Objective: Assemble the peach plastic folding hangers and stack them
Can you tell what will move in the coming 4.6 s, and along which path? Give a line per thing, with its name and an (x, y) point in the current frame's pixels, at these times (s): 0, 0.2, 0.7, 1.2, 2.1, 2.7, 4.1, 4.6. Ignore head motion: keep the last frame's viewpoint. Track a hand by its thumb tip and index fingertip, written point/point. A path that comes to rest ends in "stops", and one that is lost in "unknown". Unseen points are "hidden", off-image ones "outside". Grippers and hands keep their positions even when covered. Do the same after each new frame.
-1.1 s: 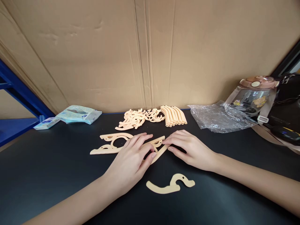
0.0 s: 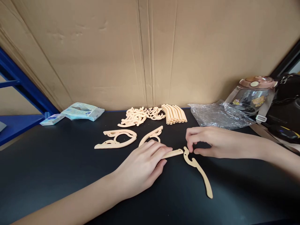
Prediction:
peach folding hanger: (150, 142) (151, 143) (153, 142) (153, 143) (152, 144) (153, 144) (166, 157) (178, 156)
peach hanger end piece: (196, 167) (199, 167) (197, 142) (194, 146) (192, 155) (194, 159) (182, 159) (183, 154)
left hand: (164, 160)/(173, 152) (176, 159)/(184, 149) (173, 153)/(174, 157) (179, 157)/(177, 160) (177, 157)/(181, 156) (180, 162)/(182, 157) (163, 140)/(165, 138) (158, 145)/(174, 143)
right hand: (194, 151)/(193, 155) (187, 162)/(201, 152) (195, 144)/(196, 147) (194, 149)/(188, 153) (191, 165)/(184, 158) (190, 165)/(190, 163) (192, 182)/(185, 166) (195, 150)/(182, 150)

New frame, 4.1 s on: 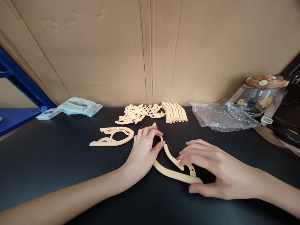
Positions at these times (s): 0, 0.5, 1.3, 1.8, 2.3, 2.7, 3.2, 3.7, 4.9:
peach folding hanger: (163, 159) (176, 158) (186, 159) (180, 155) (182, 153) (146, 127) (109, 130) (113, 133) (115, 134)
peach hanger end piece: (180, 164) (181, 157) (176, 161) (174, 159) (175, 158) (137, 132) hidden hidden hidden
left hand: (161, 140)/(163, 138) (155, 146)/(172, 144) (178, 172)/(176, 134) (176, 169)/(175, 139) (176, 167)/(182, 143) (144, 135)/(143, 118) (104, 133)/(109, 118) (108, 137)/(111, 119) (110, 139)/(114, 121)
right hand: (189, 189)/(183, 171) (195, 153)/(180, 152) (190, 153)/(177, 135) (188, 153)/(184, 152) (187, 169)/(178, 156) (193, 151)/(182, 142) (187, 153)/(178, 149) stops

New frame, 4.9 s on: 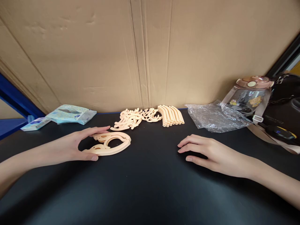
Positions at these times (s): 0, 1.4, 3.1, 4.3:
pair of peach hanger end pieces: hidden hidden (130, 120) (155, 159)
left hand: (105, 150)/(109, 128) (102, 153)/(109, 129) (129, 125)/(133, 119) (163, 161)/(153, 159)
right hand: (188, 159)/(179, 156) (189, 159)/(179, 156) (191, 160)/(181, 156) (172, 152)/(165, 135)

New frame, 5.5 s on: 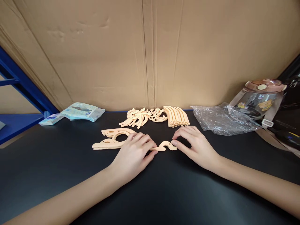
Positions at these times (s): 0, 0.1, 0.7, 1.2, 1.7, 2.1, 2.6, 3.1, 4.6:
pair of peach hanger end pieces: (161, 147) (162, 148) (162, 150) (162, 150) (162, 150) (166, 156) (167, 158) stops
curved peach hanger arm: hidden hidden hidden hidden (175, 108) (174, 132) (171, 138) (174, 139) (174, 139)
curved peach hanger arm: hidden hidden hidden hidden (177, 106) (175, 129) (172, 134) (175, 136) (175, 136)
peach hanger hook: hidden hidden hidden hidden hidden hidden hidden (164, 115) (172, 148)
left hand: (155, 149)/(155, 150) (157, 151)/(156, 152) (156, 152)/(156, 151) (156, 151)/(158, 151) (157, 153)/(158, 153) (161, 160)/(161, 160) (163, 159)/(162, 158) (161, 157)/(161, 157) (154, 146)/(165, 143)
right hand: (173, 141)/(175, 143) (175, 138)/(176, 141) (173, 111)/(176, 109) (172, 112)/(176, 109) (172, 108)/(177, 105) (183, 136)/(177, 132) (176, 139)/(172, 134) (163, 118)/(164, 118) (188, 143)/(184, 145)

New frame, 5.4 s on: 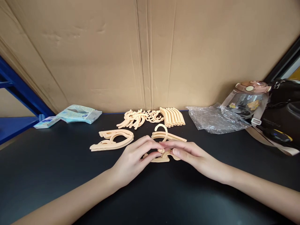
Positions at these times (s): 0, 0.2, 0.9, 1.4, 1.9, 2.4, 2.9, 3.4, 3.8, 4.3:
curved peach hanger arm: (169, 138) (166, 136) (168, 142) (157, 143) (140, 168) (150, 157) (157, 154) (149, 161) (149, 161) (147, 158)
peach hanger hook: (164, 134) (166, 136) (178, 129) (179, 134) (173, 140) (176, 137) (176, 138) (174, 142) (172, 144) (175, 141)
left hand: (159, 152)/(164, 152) (150, 138)/(153, 136) (152, 136)/(152, 136) (146, 125)/(144, 124) (158, 140)/(156, 143) (160, 158)/(166, 157) (158, 153)/(154, 158) (168, 168)/(162, 166) (172, 171)/(164, 167) (168, 169)/(163, 166)
right hand: (171, 151)/(159, 146) (175, 138)/(166, 141) (179, 137)/(176, 134) (175, 145)/(173, 132) (173, 151)/(167, 147) (174, 146)/(172, 131) (173, 146)/(171, 130) (174, 149)/(166, 138) (173, 154)/(164, 142) (172, 155)/(167, 141)

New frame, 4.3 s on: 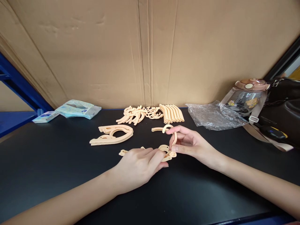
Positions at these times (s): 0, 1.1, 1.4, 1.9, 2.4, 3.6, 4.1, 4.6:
curved peach hanger arm: (146, 153) (128, 144) (132, 148) (137, 163) (137, 165) (139, 163) (138, 152) (138, 151)
curved peach hanger arm: (167, 129) (175, 135) (174, 133) (174, 149) stops
peach hanger hook: (173, 136) (157, 122) (156, 123) (158, 131) (160, 132) (164, 134) (165, 133) (165, 130)
left hand: (167, 162)/(162, 160) (148, 136)/(150, 136) (155, 136)/(154, 143) (158, 140)/(160, 144) (161, 147)/(161, 149) (162, 148)/(166, 151) (164, 148)/(162, 155) (162, 147)/(163, 141)
right hand: (170, 148)/(166, 136) (178, 133)/(171, 130) (176, 133)/(172, 136) (172, 150)/(173, 155) (173, 154)/(174, 156) (173, 155)/(174, 156) (174, 155)/(175, 158) (172, 150)/(177, 156)

